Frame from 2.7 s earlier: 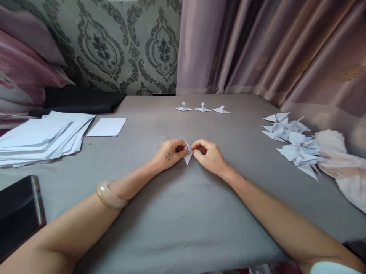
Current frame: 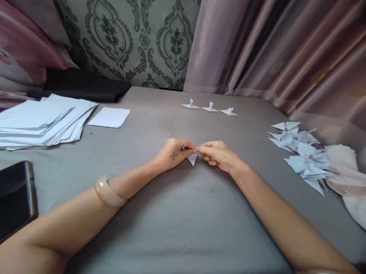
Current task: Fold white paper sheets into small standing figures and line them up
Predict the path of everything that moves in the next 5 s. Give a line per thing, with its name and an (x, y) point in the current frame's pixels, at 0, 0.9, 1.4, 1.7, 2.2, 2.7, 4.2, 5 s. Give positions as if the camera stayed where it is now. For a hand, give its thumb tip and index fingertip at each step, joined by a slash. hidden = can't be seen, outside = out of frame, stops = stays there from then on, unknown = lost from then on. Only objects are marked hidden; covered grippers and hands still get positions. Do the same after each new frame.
folded white paper figure: (193, 156) (194, 156) (194, 156) (194, 156) (194, 153) (188, 144) (191, 153) (190, 152)
left hand: (195, 150)/(196, 152) (197, 151)/(196, 152) (196, 151)/(196, 152) (196, 151)/(196, 152) (194, 155)/(192, 149) (190, 149)/(184, 151) (189, 149)/(191, 149) (189, 150)/(190, 151)
right hand: (196, 151)/(200, 153) (200, 152)/(198, 150) (200, 151)/(198, 153) (200, 151)/(198, 153) (202, 149)/(197, 150) (199, 156)/(194, 154) (196, 150)/(194, 150) (197, 151)/(193, 150)

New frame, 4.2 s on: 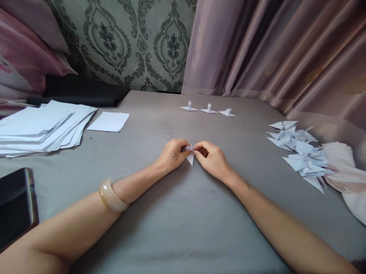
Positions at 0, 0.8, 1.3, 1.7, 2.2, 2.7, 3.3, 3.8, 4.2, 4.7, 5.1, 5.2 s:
folded white paper figure: (190, 155) (190, 154) (190, 155) (190, 156) (189, 155) (188, 155) (189, 155) (189, 155) (189, 155) (191, 155) (187, 150) (184, 147)
left hand: (188, 151)/(191, 151) (189, 152)/(190, 152) (189, 152)/(191, 151) (188, 152)/(192, 152) (187, 152)/(190, 154) (188, 151)/(189, 154) (189, 152)/(191, 152) (189, 152)/(192, 153) (190, 151)/(193, 152) (190, 151)/(194, 153) (188, 147)/(188, 149) (185, 143)/(185, 145)
right hand: (195, 151)/(194, 152) (197, 153)/(193, 152) (199, 153)/(193, 153) (197, 155)/(194, 155) (196, 154)/(191, 153) (190, 146)/(194, 156) (192, 151)/(193, 153) (192, 152)/(197, 153) (194, 152)/(197, 154) (195, 153)/(200, 153) (196, 148)/(199, 150) (197, 147)/(199, 149)

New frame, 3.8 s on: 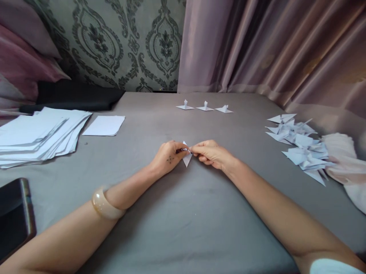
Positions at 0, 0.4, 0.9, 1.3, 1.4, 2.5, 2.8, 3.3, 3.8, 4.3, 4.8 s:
folded white paper figure: (187, 155) (187, 155) (189, 154) (185, 150) (182, 147) (175, 137) (175, 136) (175, 135) (163, 125) (175, 125) (172, 123)
left hand: (187, 152)/(190, 152) (188, 151)/(190, 152) (187, 151)/(191, 153) (185, 147)/(186, 149) (182, 143)/(182, 145) (170, 137)/(170, 138) (171, 137)/(171, 138) (170, 137)/(170, 139) (160, 127)/(160, 129) (171, 127)/(171, 128) (168, 124)/(167, 126)
right hand: (190, 152)/(194, 153) (191, 152)/(195, 154) (193, 152)/(198, 153) (194, 148)/(197, 149) (194, 146)/(197, 148) (177, 128)/(179, 134) (171, 128)/(177, 131) (170, 126)/(174, 127) (187, 122)/(183, 124) (181, 126)/(172, 119) (183, 127)/(177, 114)

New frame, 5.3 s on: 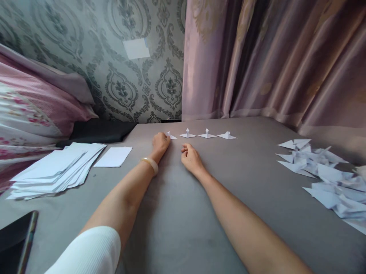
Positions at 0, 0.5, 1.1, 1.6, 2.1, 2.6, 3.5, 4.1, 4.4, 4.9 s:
small white paper sheet: (113, 157) (113, 157) (113, 157) (113, 157) (117, 155) (114, 152) (176, 179) (189, 184) (189, 186) (187, 189)
left hand: (168, 137)/(167, 138) (170, 136)/(168, 137) (161, 135)/(158, 134) (108, 154)/(108, 151) (125, 160)/(118, 154) (115, 157)/(118, 158) (193, 203)/(186, 194) (177, 195)/(184, 195) (177, 196)/(182, 196) (178, 200)/(177, 204)
right hand: (185, 155)/(181, 146) (185, 155)/(181, 147) (185, 155)/(181, 147) (186, 155)/(181, 147) (186, 154)/(182, 148) (186, 154)/(182, 148) (191, 193)/(181, 195) (205, 193)/(195, 190) (207, 197)/(197, 195) (204, 202)/(201, 208)

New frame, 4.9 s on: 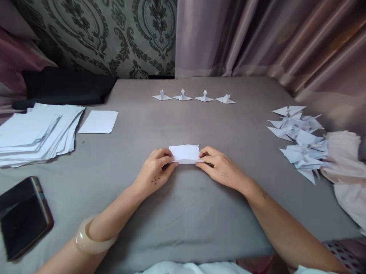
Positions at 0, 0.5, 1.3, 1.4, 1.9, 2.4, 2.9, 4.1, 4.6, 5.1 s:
left hand: (176, 162)/(175, 165) (174, 154)/(171, 161) (173, 153)/(169, 160) (173, 152)/(169, 160) (173, 151)/(169, 160) (173, 152)/(168, 160) (176, 153)/(178, 151) (167, 161)/(178, 155) (168, 161)/(179, 161) (187, 162)/(185, 160)
right hand: (199, 163)/(197, 167) (198, 155)/(200, 162) (198, 152)/(202, 160) (198, 152)/(203, 160) (199, 153)/(203, 160) (198, 153)/(203, 159) (195, 155)/(190, 153) (178, 161)/(187, 154) (196, 159)/(193, 157) (204, 154)/(200, 150)

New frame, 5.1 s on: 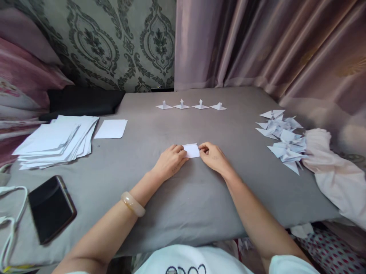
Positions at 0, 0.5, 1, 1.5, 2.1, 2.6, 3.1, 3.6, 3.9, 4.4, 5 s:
left hand: (188, 159)/(186, 158) (181, 148)/(180, 146) (183, 159)/(189, 157) (183, 161)/(189, 160) (182, 152)/(182, 150) (181, 151)/(179, 146) (181, 150)/(178, 146) (181, 151)/(178, 145) (181, 151)/(178, 145) (181, 150)/(178, 144) (184, 151)/(188, 150)
right hand: (202, 152)/(198, 149) (190, 152)/(196, 141) (190, 157)/(192, 157) (193, 170)/(190, 160) (192, 151)/(194, 158) (192, 151)/(196, 158) (192, 150)/(196, 157) (192, 150)/(195, 157) (193, 150)/(195, 157) (193, 150)/(195, 156) (192, 150)/(189, 150)

